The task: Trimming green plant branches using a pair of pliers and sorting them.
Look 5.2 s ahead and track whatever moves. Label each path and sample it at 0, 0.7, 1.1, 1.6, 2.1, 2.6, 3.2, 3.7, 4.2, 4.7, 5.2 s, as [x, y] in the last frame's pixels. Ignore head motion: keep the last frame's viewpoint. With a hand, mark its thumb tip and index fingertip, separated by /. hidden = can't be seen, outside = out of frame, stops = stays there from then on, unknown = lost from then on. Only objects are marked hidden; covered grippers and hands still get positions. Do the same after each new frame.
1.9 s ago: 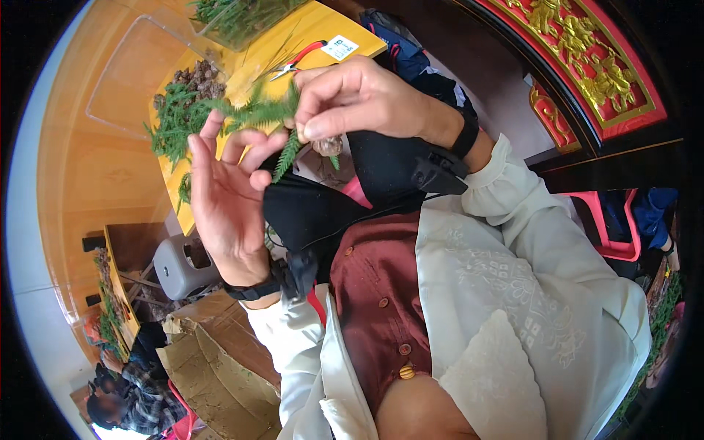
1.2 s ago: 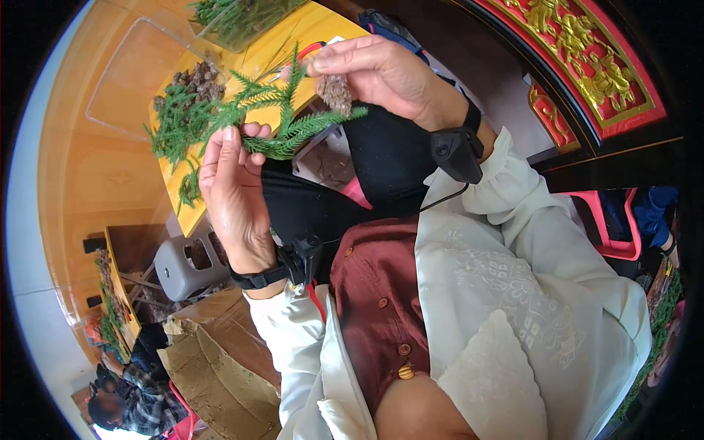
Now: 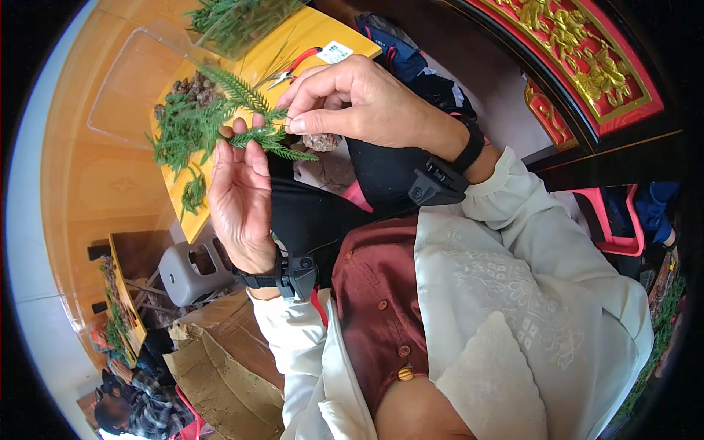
green branched conifer sprig: [256, 119] [256, 118] [252, 118] [279, 119] [278, 123] [283, 129] [284, 131] [271, 138] [278, 137] [275, 136] [262, 142]
small pine cone on wire: [321, 141] [327, 121] [323, 112] hidden hidden hidden hidden [296, 140] [293, 133] [292, 133] [288, 137]
left hand: [215, 150]/[227, 129] [223, 144]/[230, 126] [226, 144]/[228, 134] [250, 140]/[256, 131] [205, 146]/[261, 125] [262, 136]/[267, 129] [281, 135]/[286, 137] [249, 141]/[260, 135] [260, 141]/[268, 131] [261, 133]/[263, 126] [269, 138]/[265, 130]
right hand: [299, 130]/[297, 124] [305, 106]/[300, 101] [300, 89]/[294, 86] [307, 108]/[312, 106] [317, 123]/[320, 118] [310, 124]/[319, 119] [305, 132]/[314, 129] [293, 147]/[286, 114] [297, 137]/[291, 106] [294, 137]/[292, 104] [290, 147]/[282, 112]

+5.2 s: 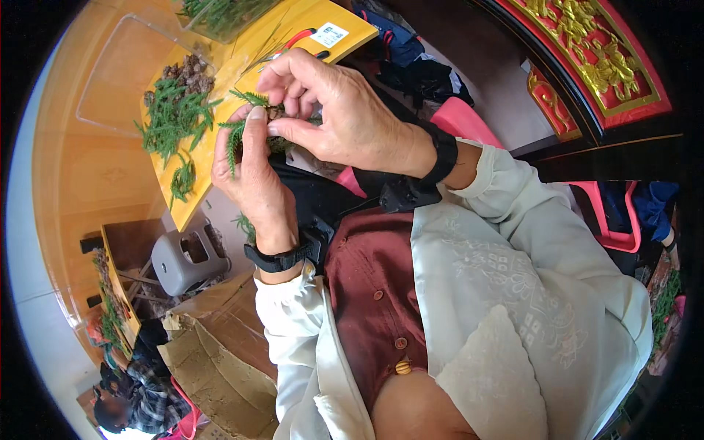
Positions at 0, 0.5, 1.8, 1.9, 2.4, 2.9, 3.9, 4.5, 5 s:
green branched conifer sprig: [246, 119] [247, 132] [282, 139] [269, 134] [298, 143] [299, 136] [312, 138] [273, 119] [245, 125]
small pine cone on wire: [276, 113] [289, 134] [290, 157] [289, 158] [287, 160] [295, 163] [304, 168] [277, 146] [243, 141]
red and black needle-nose pliers: [288, 46] [288, 46] [288, 46] [288, 46] [288, 46] [288, 46] [288, 46] [288, 46] [250, 64]
left hand: [255, 114]/[251, 107] [263, 118]/[261, 107] [279, 130]/[277, 128] [281, 125]/[275, 126] [276, 134]/[275, 120] [290, 134]/[289, 126] [296, 135]/[296, 130] [270, 122]/[270, 119] [218, 125]/[221, 115]
right hand: [279, 124]/[270, 83] [279, 102]/[281, 99] [290, 113]/[280, 107] [293, 111]/[281, 102] [305, 120]/[276, 113] [301, 111]/[295, 103] [318, 124]/[307, 110] [301, 66]/[303, 45] [279, 67]/[277, 47]

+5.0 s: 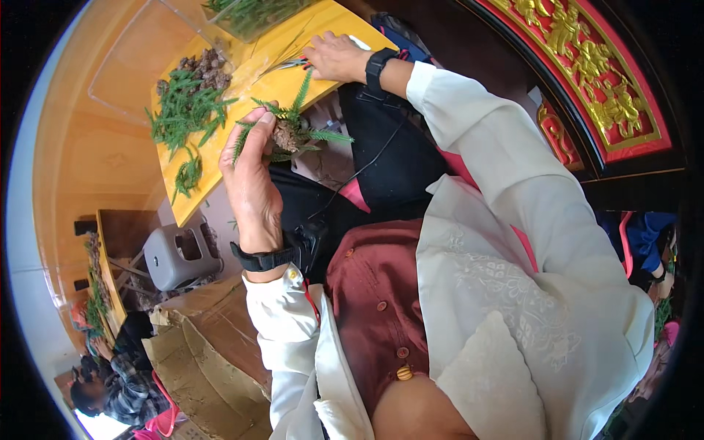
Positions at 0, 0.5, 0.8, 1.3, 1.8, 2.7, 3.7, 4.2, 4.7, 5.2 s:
green branched conifer sprig: [290, 121] [259, 148] [275, 159] [290, 171] [295, 156] [298, 149] [290, 135] [281, 134] [275, 146] [264, 147]
small pine cone on wire: [286, 136] [247, 164] [254, 182] [253, 194] [257, 177] [277, 170] [273, 148] [264, 145] [256, 157] [246, 162]
red and black needle-nose pliers: [299, 63] [220, 121] [212, 149] [250, 165] [294, 138] [312, 136] [297, 109] [284, 102] [235, 164] [244, 169]
left hand: [264, 116]/[266, 107] [222, 138]/[229, 131] [228, 155]/[234, 145] [236, 148]/[248, 134] [236, 141]/[246, 127] [257, 140]/[261, 122] [261, 124]/[256, 109] [250, 121]/[248, 112] [241, 127]/[240, 124] [237, 131]/[231, 127]
right hand: [311, 72]/[310, 51] [292, 95]/[283, 82] [309, 112]/[283, 102] [320, 110]/[284, 105] [322, 109]/[298, 99] [320, 103]/[298, 87] [312, 100]/[310, 81] [292, 99]/[299, 76] [272, 125]/[270, 103] [295, 134]/[303, 107]

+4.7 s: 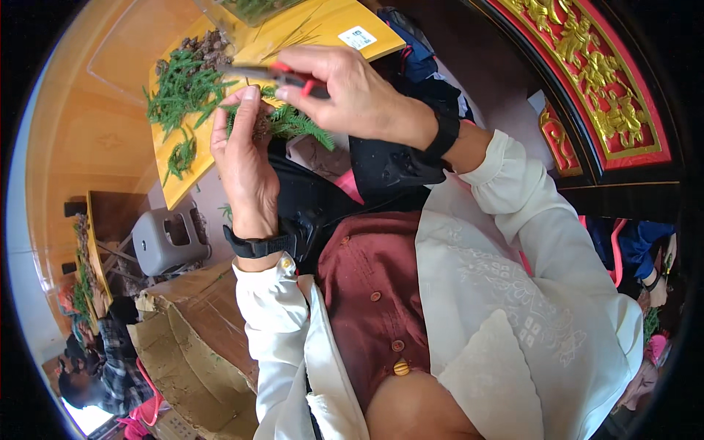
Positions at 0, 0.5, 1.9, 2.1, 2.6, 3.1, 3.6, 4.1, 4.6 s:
green branched conifer sprig: [284, 119] [271, 120] [253, 119] [252, 115] [263, 112] [275, 114] [272, 120] [271, 115] [283, 134]
small pine cone on wire: [262, 129] [251, 134] hidden hidden hidden hidden hidden hidden [258, 149]
red and black needle-nose pliers: [284, 76] [299, 87] [264, 88] [273, 96] [284, 95] [291, 98] [287, 97] [289, 96] [295, 98]
left hand: [249, 96]/[248, 93] [244, 101]/[238, 97] [236, 110]/[231, 110] [237, 106]/[231, 104] [247, 103]/[240, 103] [252, 107]/[244, 102] [239, 112]/[236, 105] [254, 107]/[244, 104] [256, 125]/[252, 114]
right hand: [283, 95]/[283, 72] [305, 108]/[314, 83] [295, 99]/[299, 82] [296, 110]/[303, 98] [304, 115]/[311, 100] [312, 117]/[321, 98] [303, 115]/[314, 95] [305, 111]/[317, 97] [328, 100]/[308, 88]

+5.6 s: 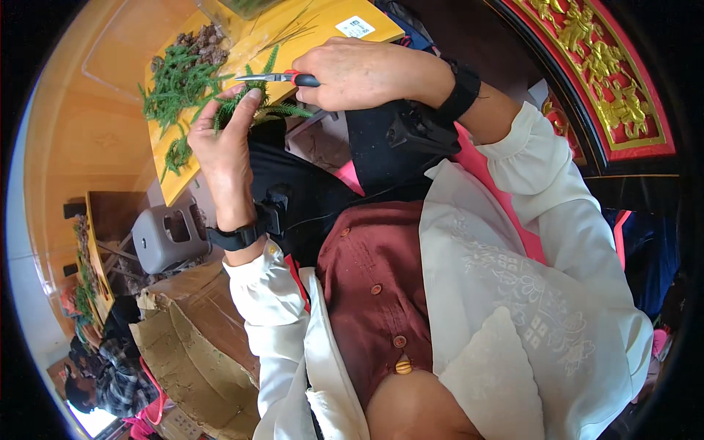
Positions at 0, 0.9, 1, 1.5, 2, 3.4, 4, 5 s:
green branched conifer sprig: [262, 104] [268, 110] [271, 113] [279, 119] [275, 115] [271, 87] [198, 44] hidden
small pine cone on wire: hidden hidden hidden hidden hidden [248, 85] [199, 25] hidden
red and black needle-nose pliers: [286, 77] [291, 73] [293, 73] [295, 81] [294, 80] [304, 74] [299, 17] [304, 31]
left hand: [253, 93]/[247, 88] [241, 95]/[239, 90] [244, 98]/[244, 91] [257, 104]/[257, 98] [252, 98]/[251, 94] [241, 89]/[237, 69] [170, 94]/[128, 82] [242, 116]/[222, 95]
right hand: [303, 95]/[315, 80] [317, 81]/[306, 66] [317, 78]/[306, 65] [328, 89]/[314, 72] [333, 89]/[316, 72] [328, 77]/[318, 56] [272, 6]/[290, 2] [282, 46]/[298, 21]

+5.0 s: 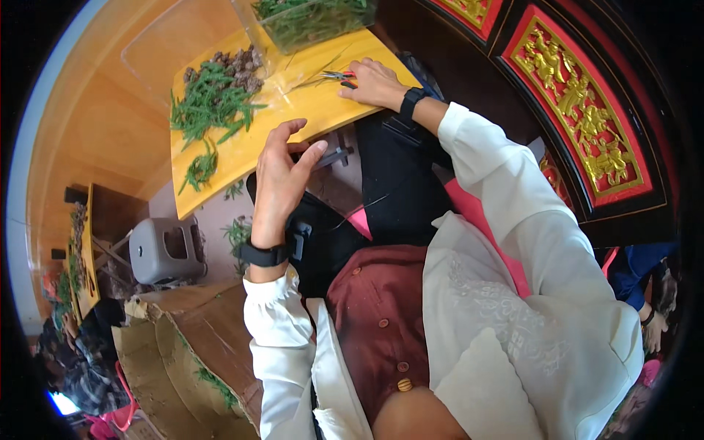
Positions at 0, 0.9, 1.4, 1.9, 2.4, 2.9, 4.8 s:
red and black needle-nose pliers: [341, 77] [308, 98] stops
curled green conifer sprig: [201, 168] [205, 158] [205, 148] [217, 149] [219, 157] stops
left hand: [320, 146]/[301, 123] [209, 173]/[200, 163] [198, 163]/[198, 160] [206, 158]/[188, 149] [91, 241]/[90, 207] [88, 255]/[82, 229] [63, 211]/[63, 197]
right hand: [343, 92]/[357, 72] [322, 87]/[324, 76] [327, 83]/[329, 75] [287, 77]/[298, 72] [226, 104]/[246, 101] [198, 114]/[205, 112] [179, 55]/[184, 52]

